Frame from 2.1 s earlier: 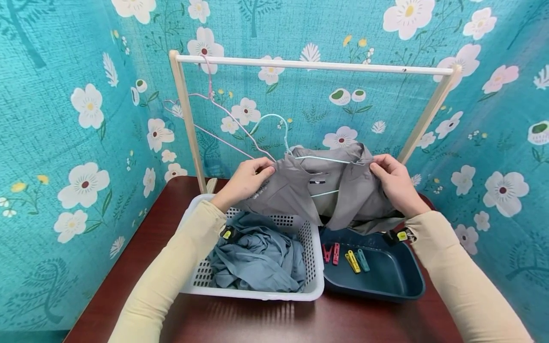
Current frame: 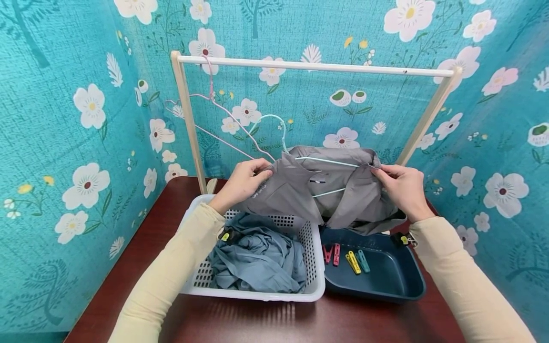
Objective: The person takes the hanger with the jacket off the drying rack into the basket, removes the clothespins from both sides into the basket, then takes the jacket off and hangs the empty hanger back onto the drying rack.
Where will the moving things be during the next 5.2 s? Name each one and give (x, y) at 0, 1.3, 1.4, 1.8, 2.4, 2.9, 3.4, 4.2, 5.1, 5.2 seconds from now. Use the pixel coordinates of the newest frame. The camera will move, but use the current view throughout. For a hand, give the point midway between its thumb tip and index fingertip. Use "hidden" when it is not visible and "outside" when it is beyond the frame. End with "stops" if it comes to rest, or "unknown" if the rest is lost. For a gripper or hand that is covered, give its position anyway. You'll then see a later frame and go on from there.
gray jacket: (324, 192) (324, 190) (324, 189) (323, 189) (317, 188) (312, 192) (307, 194) (316, 202) (321, 209) (321, 209)
left hand: (277, 173) (274, 166) (274, 165) (272, 164) (271, 161) (275, 161) (275, 159) (274, 164) (286, 170) (287, 172)

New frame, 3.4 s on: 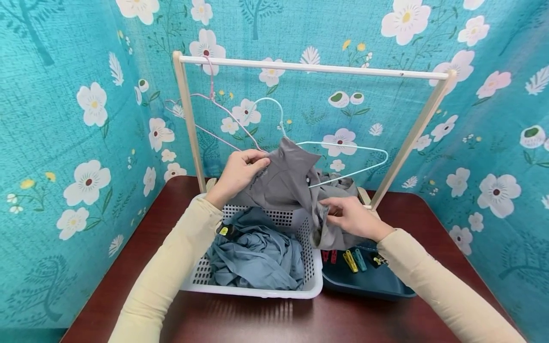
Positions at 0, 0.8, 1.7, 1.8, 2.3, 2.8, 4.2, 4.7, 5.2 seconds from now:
gray jacket: (305, 193) (314, 201) (319, 208) (319, 207) (318, 208) (316, 208) (312, 207) (311, 208) (312, 212)
mint green wire hanger: (288, 160) (288, 167) (295, 177) (295, 177) (309, 179) (320, 176) (337, 171) (344, 170) (349, 169)
left hand: (274, 158) (273, 163) (285, 170) (286, 171) (281, 173) (272, 174) (255, 181) (255, 182) (251, 203)
right hand: (327, 211) (348, 195) (374, 182) (375, 182) (384, 186) (393, 185) (411, 181) (416, 180) (424, 183)

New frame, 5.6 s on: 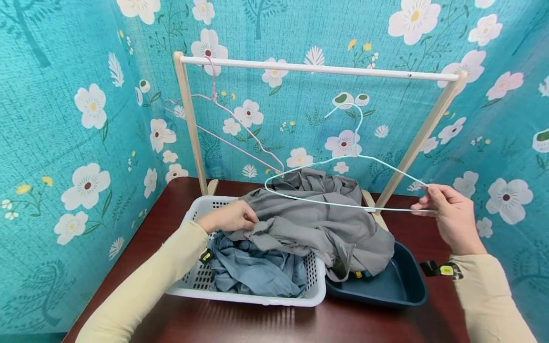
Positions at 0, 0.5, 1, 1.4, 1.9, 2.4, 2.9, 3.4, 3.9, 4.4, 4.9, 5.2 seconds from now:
mint green wire hanger: (350, 175) (348, 165) (342, 158) (339, 157) (341, 148) (337, 137) (326, 129) (310, 135) (292, 135) (279, 134) (274, 136) (274, 136)
left hand: (259, 229) (259, 240) (241, 194) (213, 179) (198, 151) (204, 156) stops
right hand: (430, 189) (426, 180) (418, 174) (414, 172) (413, 165) (409, 157) (396, 148) (377, 151) (356, 152) (340, 152) (327, 161) (327, 166)

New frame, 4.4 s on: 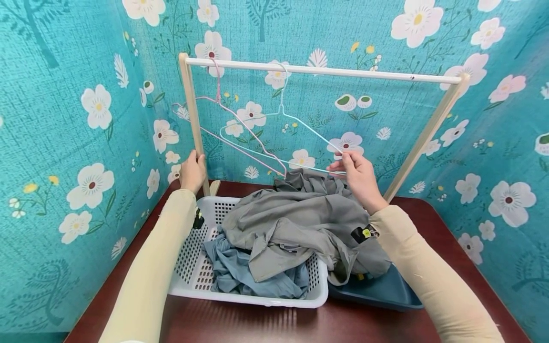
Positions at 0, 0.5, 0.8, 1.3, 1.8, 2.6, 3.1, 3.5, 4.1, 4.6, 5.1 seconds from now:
gray jacket: (310, 226) (310, 226) (310, 226) (310, 226) (310, 226) (310, 225) (308, 225) (303, 222) (298, 228) stops
left hand: (206, 157) (206, 158) (206, 157) (210, 171) (247, 191) (262, 193) (264, 207) (254, 189) (266, 237) (272, 198) (280, 195)
right hand: (343, 153) (330, 162) (330, 167) (356, 178) (380, 206) (374, 223) (364, 219) (353, 204) (325, 235) (350, 220) (359, 224)

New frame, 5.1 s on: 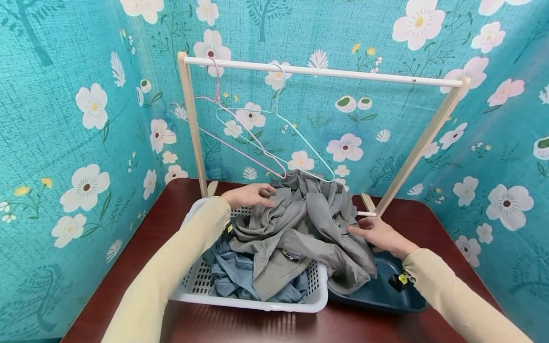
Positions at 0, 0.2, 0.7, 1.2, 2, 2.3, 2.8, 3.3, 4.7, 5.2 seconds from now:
gray jacket: (302, 231) (302, 231) (304, 233) (304, 233) (296, 240) (296, 240) (296, 240) (294, 238) (288, 241) (287, 241)
left hand: (280, 197) (281, 196) (302, 202) (302, 219) (264, 228) (274, 206) (277, 199) (280, 194) (252, 222) (256, 204)
right hand: (358, 226) (358, 232) (339, 224) (329, 224) (312, 244) (339, 207) (340, 205) (325, 212) (302, 256) (335, 220)

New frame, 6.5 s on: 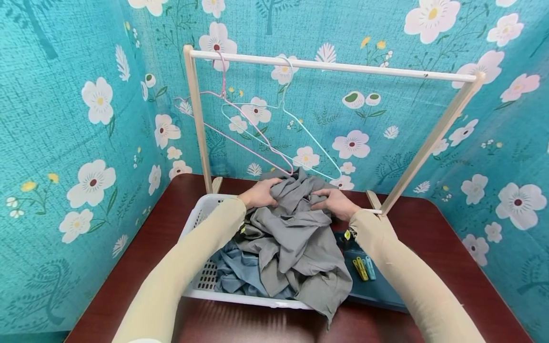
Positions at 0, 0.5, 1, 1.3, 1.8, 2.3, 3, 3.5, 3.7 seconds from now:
left hand: (287, 193) (281, 181) (270, 221) (265, 243) (270, 202) (280, 196) (277, 194) (267, 221) (267, 234)
right hand: (317, 199) (323, 195) (309, 224) (306, 239) (332, 209) (321, 200) (319, 200) (316, 234) (313, 244)

